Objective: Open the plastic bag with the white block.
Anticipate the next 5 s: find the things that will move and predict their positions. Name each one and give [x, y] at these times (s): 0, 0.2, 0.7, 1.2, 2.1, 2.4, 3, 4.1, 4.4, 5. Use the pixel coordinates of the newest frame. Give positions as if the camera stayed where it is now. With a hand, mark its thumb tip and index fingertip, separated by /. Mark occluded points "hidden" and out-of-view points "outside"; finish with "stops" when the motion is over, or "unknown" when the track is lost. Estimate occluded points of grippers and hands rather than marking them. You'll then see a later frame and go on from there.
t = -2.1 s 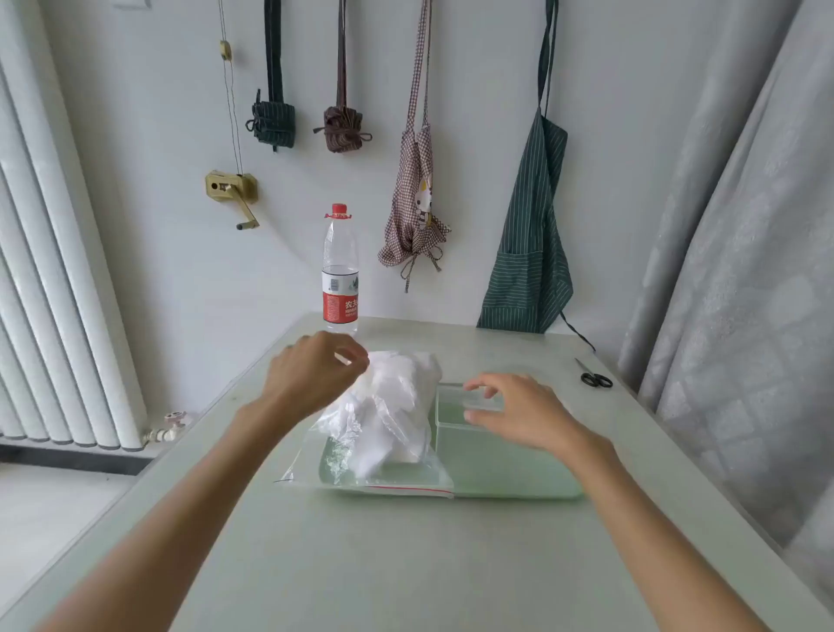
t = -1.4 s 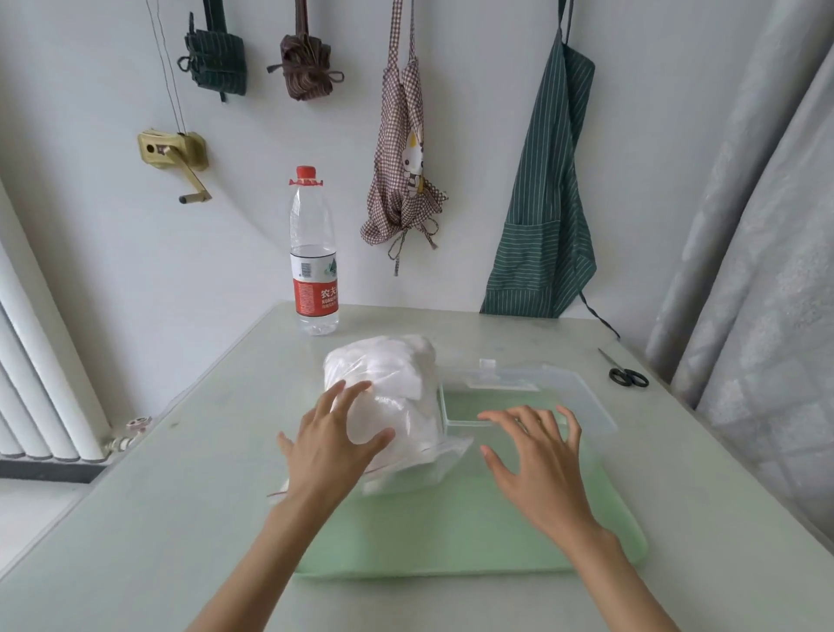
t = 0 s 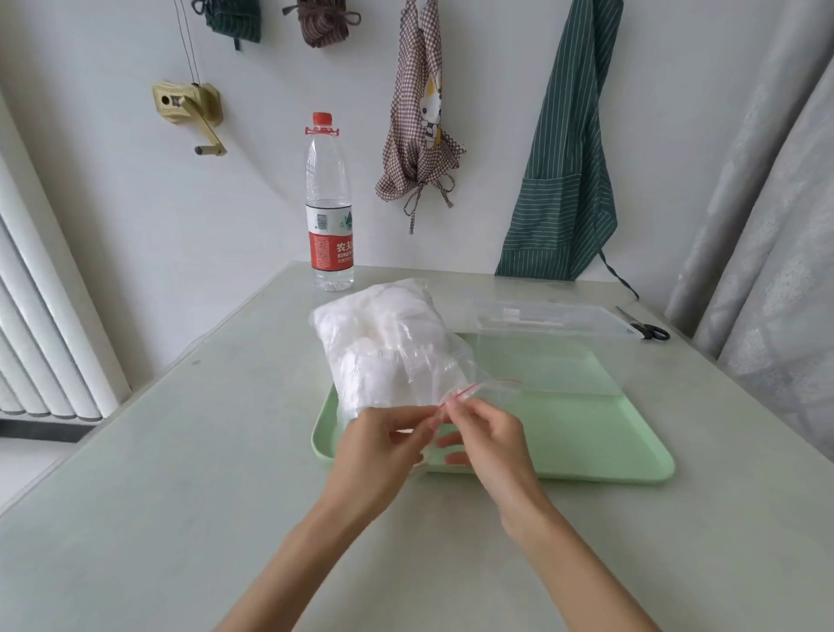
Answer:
clear zip bag of white pads: [388, 354] [387, 349] [389, 349] [377, 333] [296, 347] [304, 346] [300, 350] [315, 351] [322, 341] [338, 345]
left hand: [441, 418]/[460, 412] [419, 412]/[437, 408] [433, 400]/[442, 400] [415, 375]/[422, 380] [385, 371]/[385, 384] [382, 371]/[389, 384] [377, 371]/[380, 384] [339, 298]/[341, 304] [359, 355]/[320, 297] [326, 322]/[318, 372]
right hand: [447, 398]/[434, 413] [429, 386]/[415, 407] [442, 391]/[450, 408] [415, 355]/[426, 370] [391, 371]/[400, 397] [393, 381]/[409, 401] [401, 373]/[405, 414] [421, 395]/[447, 367] [461, 349]/[465, 348] [418, 369]/[411, 339]

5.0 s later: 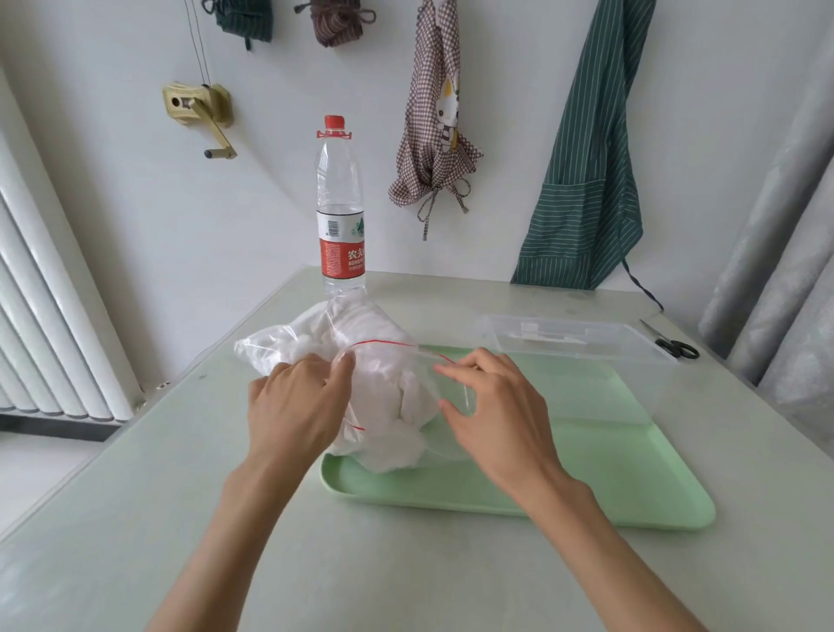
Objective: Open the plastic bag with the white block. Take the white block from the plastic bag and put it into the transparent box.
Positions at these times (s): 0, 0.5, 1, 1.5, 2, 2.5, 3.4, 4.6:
clear zip bag of white pads: [352, 371] [341, 362] [354, 366] [372, 353] stops
transparent plastic box: [576, 367] [576, 367] [576, 367] [591, 375] [603, 411] stops
stack of white cotton pads: hidden hidden [495, 375] [650, 317] [643, 356] [634, 361] [594, 329] [537, 412]
left hand: [339, 345]/[330, 398] [353, 378]/[359, 375] [410, 366]/[384, 315] [544, 356]/[532, 360] [568, 381]/[571, 362] [590, 357]/[615, 376] [563, 335]/[587, 337] [506, 371]/[502, 376]
right hand: [436, 397]/[429, 364] [414, 409]/[419, 406] [499, 376]/[490, 383] [649, 326]/[637, 319] [637, 356]/[614, 349] [619, 362]/[640, 316] [580, 336]/[593, 308] [552, 396]/[569, 387]

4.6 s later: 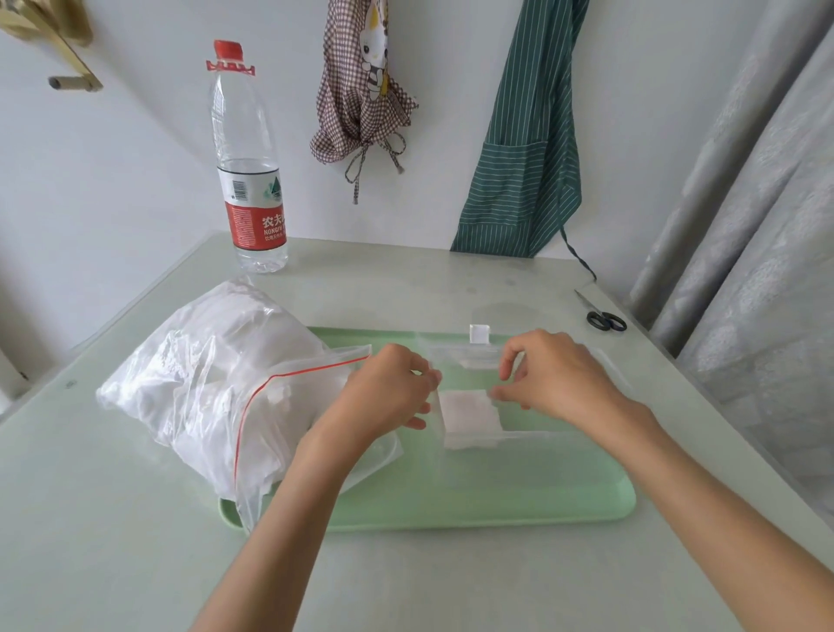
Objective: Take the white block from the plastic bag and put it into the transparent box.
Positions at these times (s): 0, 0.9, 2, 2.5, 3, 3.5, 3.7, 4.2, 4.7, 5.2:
clear zip bag of white pads: [228, 391] [228, 391] [258, 371] [251, 373] [251, 373] [251, 373] [251, 373] [251, 373] [251, 373] [259, 364]
stack of white cotton pads: hidden hidden [372, 384] [449, 315] [458, 313] [517, 338] [503, 376] [464, 398] [463, 412] [453, 407]
left hand: [437, 369]/[434, 370] [303, 399]/[247, 352] [317, 361]/[310, 332] [423, 258]/[437, 289] [438, 305]/[456, 321] [467, 372]/[471, 368] [440, 348]/[444, 320] [433, 366]/[439, 346] [416, 381]/[434, 342] [306, 388]/[291, 370]
right hand: [485, 391]/[503, 380] [421, 375]/[407, 373] [361, 387]/[365, 372] [452, 311]/[444, 292] [459, 309]/[436, 311] [522, 334]/[505, 314] [508, 381]/[496, 369] [454, 398]/[490, 386] [461, 413]/[443, 395] [392, 403]/[366, 397]

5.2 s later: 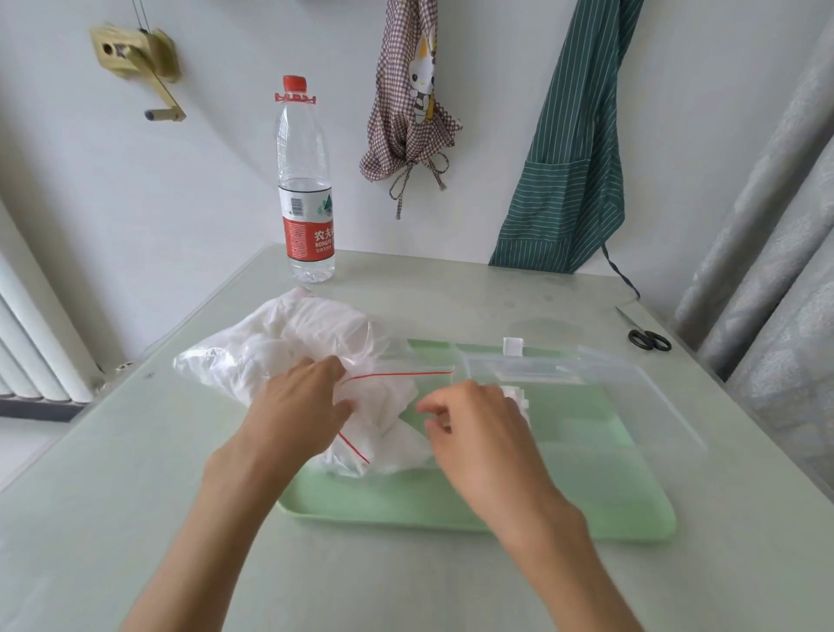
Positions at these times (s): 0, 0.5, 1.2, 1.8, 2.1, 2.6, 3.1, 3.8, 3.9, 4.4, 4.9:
clear zip bag of white pads: [313, 365] [325, 352] [314, 363] [308, 372] [316, 362] stops
stack of white cotton pads: hidden hidden [360, 391] [406, 349] [420, 329] [432, 330] [447, 319] [476, 316] [503, 331] [555, 406] [548, 421]
left hand: [353, 390]/[339, 372] [311, 386]/[343, 368] [331, 344]/[345, 328] [347, 320]/[367, 302] [403, 307]/[375, 355] [409, 307]/[410, 304] [430, 289]/[434, 294] [469, 294]/[442, 260] [500, 307]/[470, 273] [489, 389]/[522, 405] [492, 393]/[524, 405]
right hand: [432, 407]/[408, 400] [429, 415]/[398, 396] [359, 384]/[368, 409] [423, 355]/[408, 353] [442, 336]/[424, 328] [463, 332]/[447, 331] [480, 342]/[454, 324] [516, 294]/[478, 303] [512, 325]/[506, 305] [571, 406]/[576, 397] [547, 430]/[544, 415]

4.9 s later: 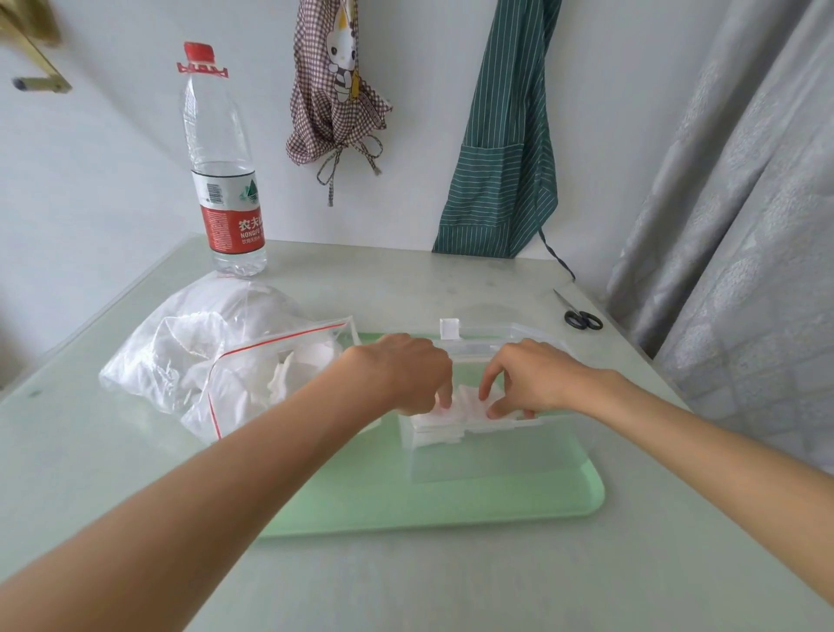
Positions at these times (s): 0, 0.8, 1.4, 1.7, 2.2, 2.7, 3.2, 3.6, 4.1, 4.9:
clear zip bag of white pads: [228, 358] [228, 358] [234, 359] [234, 361] [232, 353] [248, 355] stops
stack of white cotton pads: hidden hidden hidden hidden [306, 385] [415, 306] [491, 296] [448, 268] [434, 263] [457, 290]
thin stack of white cotton pads: hidden hidden hidden hidden hidden hidden [542, 297] [527, 316] [490, 395] [490, 405]
left hand: [427, 384]/[461, 394] [267, 361]/[229, 308] [276, 398]/[276, 385] [246, 408]/[270, 371] [254, 388]/[254, 351] [308, 309]/[276, 244] [481, 297]/[491, 294] [435, 270]/[448, 272] [429, 255]/[437, 253] [448, 287]/[453, 282]
right hand: [484, 416]/[482, 402] [432, 360]/[416, 354] [301, 385]/[319, 412] [284, 393]/[301, 424] [318, 391]/[341, 397] [434, 322]/[429, 322] [530, 288]/[513, 298] [530, 319]/[524, 315] [496, 394]/[507, 390] [509, 302]/[496, 317]

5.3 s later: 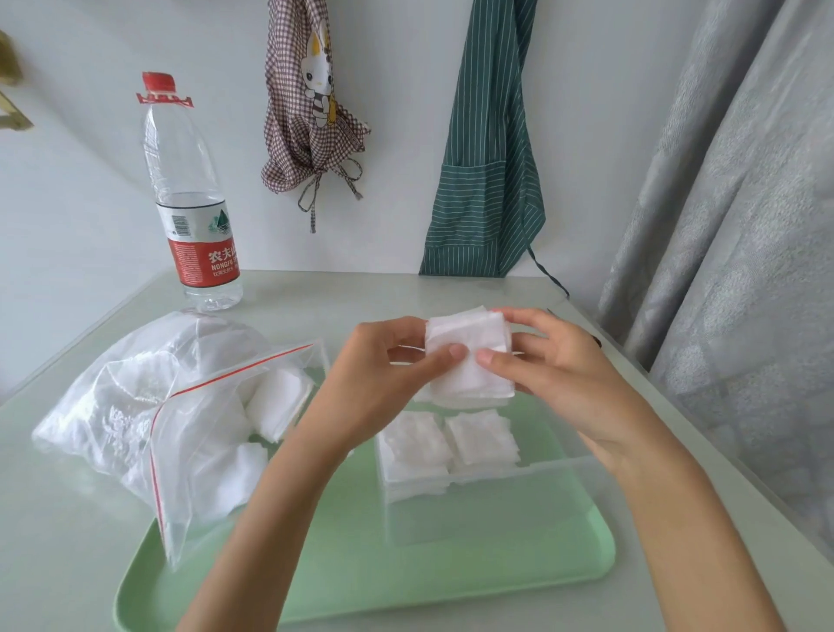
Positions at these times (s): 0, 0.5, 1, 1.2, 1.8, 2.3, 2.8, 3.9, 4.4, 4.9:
clear zip bag of white pads: [176, 420] [176, 420] [176, 420] [176, 420] [176, 420] [176, 420] [158, 412] [170, 411] stops
stack of white cotton pads: [468, 354] [535, 409] [532, 430] [533, 437] [531, 448] [526, 454] [526, 454] [526, 454] [526, 454] hidden
stack of white cotton pads: hidden hidden hidden hidden hidden hidden [275, 497] [401, 397] [456, 412] [430, 501]
left hand: [465, 345]/[464, 343] [443, 426]/[495, 437] [441, 427]/[485, 441] [440, 425]/[498, 444] [439, 422]/[494, 458] [374, 419]/[419, 402] [218, 460]/[219, 431] [378, 387]/[383, 391] [404, 407]/[431, 416] [399, 419]/[408, 434]
right hand: [469, 356]/[478, 310] [549, 391]/[535, 382] [541, 394]/[534, 397] [535, 407]/[499, 406] [533, 446]/[509, 425] [527, 383]/[501, 383] [311, 459]/[264, 442] [409, 392]/[400, 374] [464, 402]/[450, 379] [427, 493]/[414, 481]

